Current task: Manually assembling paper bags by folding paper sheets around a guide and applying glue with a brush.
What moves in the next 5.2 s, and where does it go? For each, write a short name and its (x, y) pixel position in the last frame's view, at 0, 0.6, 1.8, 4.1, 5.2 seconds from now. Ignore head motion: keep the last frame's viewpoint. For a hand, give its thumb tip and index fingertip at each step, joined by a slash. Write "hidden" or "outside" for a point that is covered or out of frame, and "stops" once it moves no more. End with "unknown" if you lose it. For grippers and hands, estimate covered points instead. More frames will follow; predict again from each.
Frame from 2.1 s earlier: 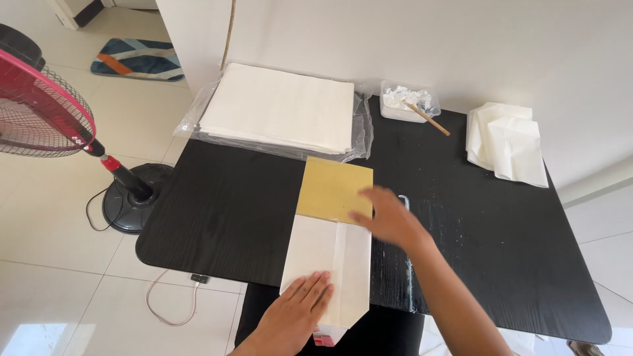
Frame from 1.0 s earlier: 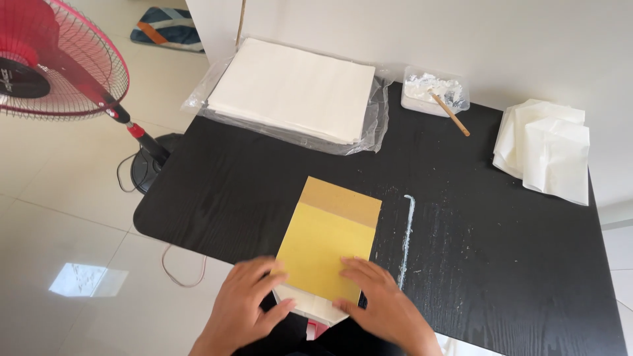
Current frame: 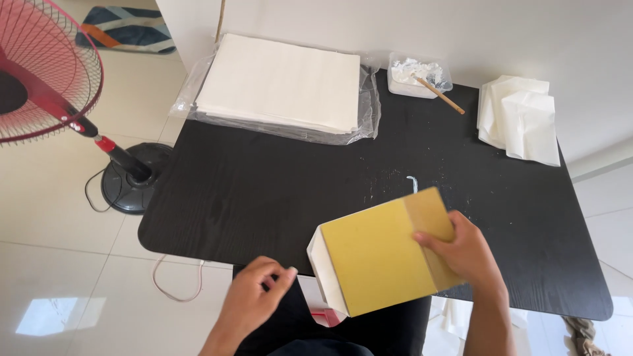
yellow cardboard folding guide: (388, 252) (400, 251) (378, 221) (343, 214) (348, 221)
folded white paper bag: (324, 269) (322, 246) (269, 237) (527, 137) (527, 137)
left hand: (293, 272)/(288, 284) (327, 248)/(323, 262) (209, 221)/(212, 234) (321, 232)/(307, 204) (348, 264)/(303, 228)
right hand: (415, 235)/(435, 232) (431, 243)/(450, 243) (382, 188)/(386, 170) (553, 163)/(571, 162) (359, 257)/(385, 241)

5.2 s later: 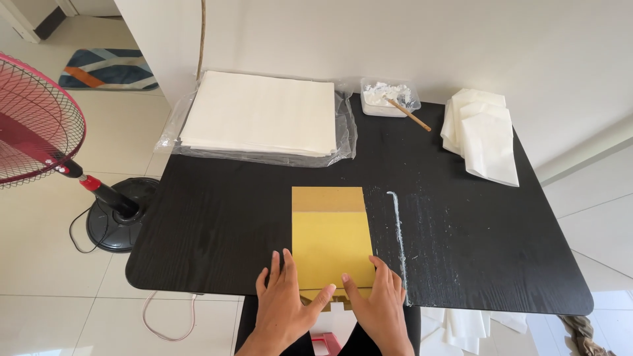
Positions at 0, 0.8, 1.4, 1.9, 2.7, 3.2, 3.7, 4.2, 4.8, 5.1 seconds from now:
yellow cardboard folding guide: (331, 242) (338, 249) (337, 209) (337, 204) (338, 205) (339, 206) (337, 204) (342, 195) (334, 212) (335, 211)
white paper sheet: (262, 112) (262, 112) (262, 112) (262, 112) (264, 111) (265, 112) (240, 146) (232, 250) (290, 247) (293, 244)
left hand: (335, 285)/(290, 253) (331, 275)/(315, 230) (327, 225)/(314, 187) (290, 150)/(288, 130) (256, 143)/(273, 146) (264, 144)/(271, 151) (229, 201)/(227, 204) (242, 319)/(231, 304) (283, 259)/(285, 232) (283, 250)/(287, 228)
right hand: (345, 276)/(369, 259) (344, 263)/(365, 234) (349, 280)/(360, 251) (357, 261)/(355, 255) (361, 260)/(356, 253) (359, 260)/(357, 252) (360, 260)/(357, 253) (373, 234)/(370, 229) (353, 269)/(355, 271) (356, 267)/(359, 269)

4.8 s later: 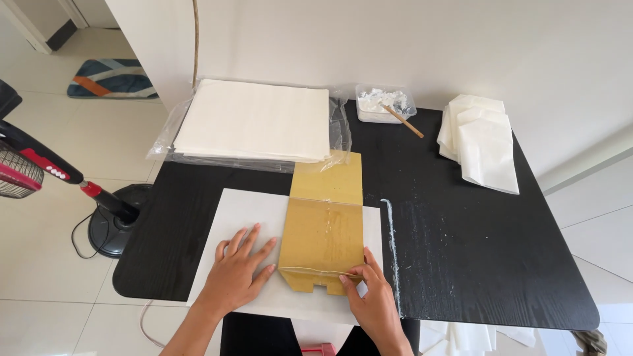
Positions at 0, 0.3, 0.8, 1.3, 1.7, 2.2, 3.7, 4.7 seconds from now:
yellow cardboard folding guide: (324, 220) (326, 219) (327, 219) (328, 220) (328, 220) (324, 214) (315, 209) (318, 210)
left hand: (273, 268)/(276, 240) (272, 259)/(277, 236) (276, 257)/(283, 235) (278, 256)/(284, 235) (278, 256)/(284, 235) (273, 255)/(275, 227) (272, 260)/(274, 228) (273, 261)/(277, 231)
right hand: (343, 279)/(346, 281) (347, 277)/(350, 279) (348, 279)/(352, 278) (350, 279)/(353, 280) (348, 281)/(352, 282) (343, 275)/(347, 274) (336, 268)/(341, 269) (341, 268)/(342, 269)

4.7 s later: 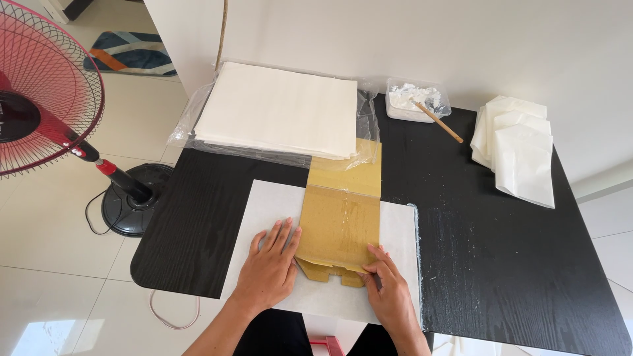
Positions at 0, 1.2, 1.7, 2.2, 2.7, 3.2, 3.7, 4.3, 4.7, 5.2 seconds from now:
right hand: (363, 273)/(364, 273) (369, 271)/(364, 273) (366, 274)/(360, 274) (360, 281)/(361, 280) (359, 276)/(359, 273) (357, 275)/(355, 272) (359, 272)/(359, 272) (363, 275)/(359, 276) (362, 276)/(358, 275) (349, 282)/(359, 277)

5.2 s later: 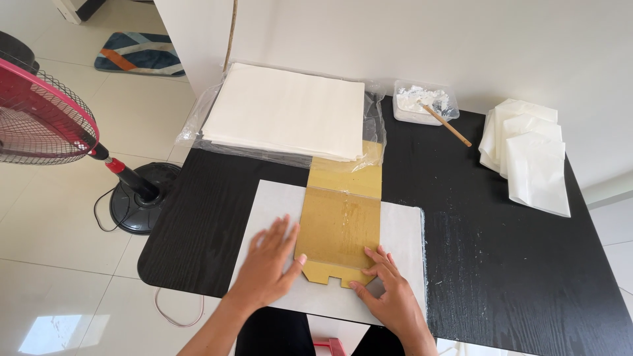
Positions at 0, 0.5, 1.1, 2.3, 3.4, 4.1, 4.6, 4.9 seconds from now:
yellow cardboard folding guide: (342, 211) (348, 184) stops
white paper sheet: (296, 253) (291, 257) (331, 254) (334, 268) (338, 268) (338, 270) (337, 260) (341, 259)
left hand: (304, 258)/(298, 223) (285, 266)/(260, 229) (326, 256)/(317, 222) (347, 254)/(329, 214) (340, 258)/(335, 217) (338, 259)/(331, 212) (345, 276)/(339, 212) (350, 266)/(341, 209)
right hand: (353, 285)/(363, 281) (352, 286)/(363, 260) (352, 287)/(366, 256) (335, 240)/(349, 222) (362, 229)/(390, 206) (408, 250)/(407, 264) (360, 236)/(353, 252) (355, 227)/(353, 251)

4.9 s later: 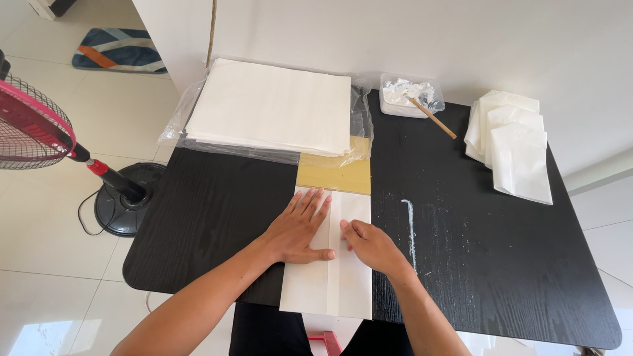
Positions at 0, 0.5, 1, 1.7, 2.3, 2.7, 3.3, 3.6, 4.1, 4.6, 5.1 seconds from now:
white paper sheet: (331, 252) (331, 249) (331, 250) (330, 248) (330, 248) (333, 245) (333, 246) (330, 248) (350, 260) (358, 264) (358, 264)
left hand: (340, 258)/(331, 203) (344, 263)/(339, 212) (337, 270)/(337, 204) (336, 270)/(337, 203) (336, 270)/(336, 204) (332, 266)/(336, 204) (336, 259)/(336, 204) (336, 232)/(330, 194) (338, 235)/(330, 197) (340, 226)/(329, 199) (378, 194)/(365, 198)
right hand: (345, 220)/(343, 244) (363, 238)/(359, 228) (361, 289)/(365, 237) (369, 229)/(364, 206) (360, 316)/(372, 247) (300, 334)/(291, 288) outside/(275, 317) (333, 314)/(351, 266) (409, 305)/(416, 291) (469, 257)/(475, 252) (428, 127)/(444, 108)

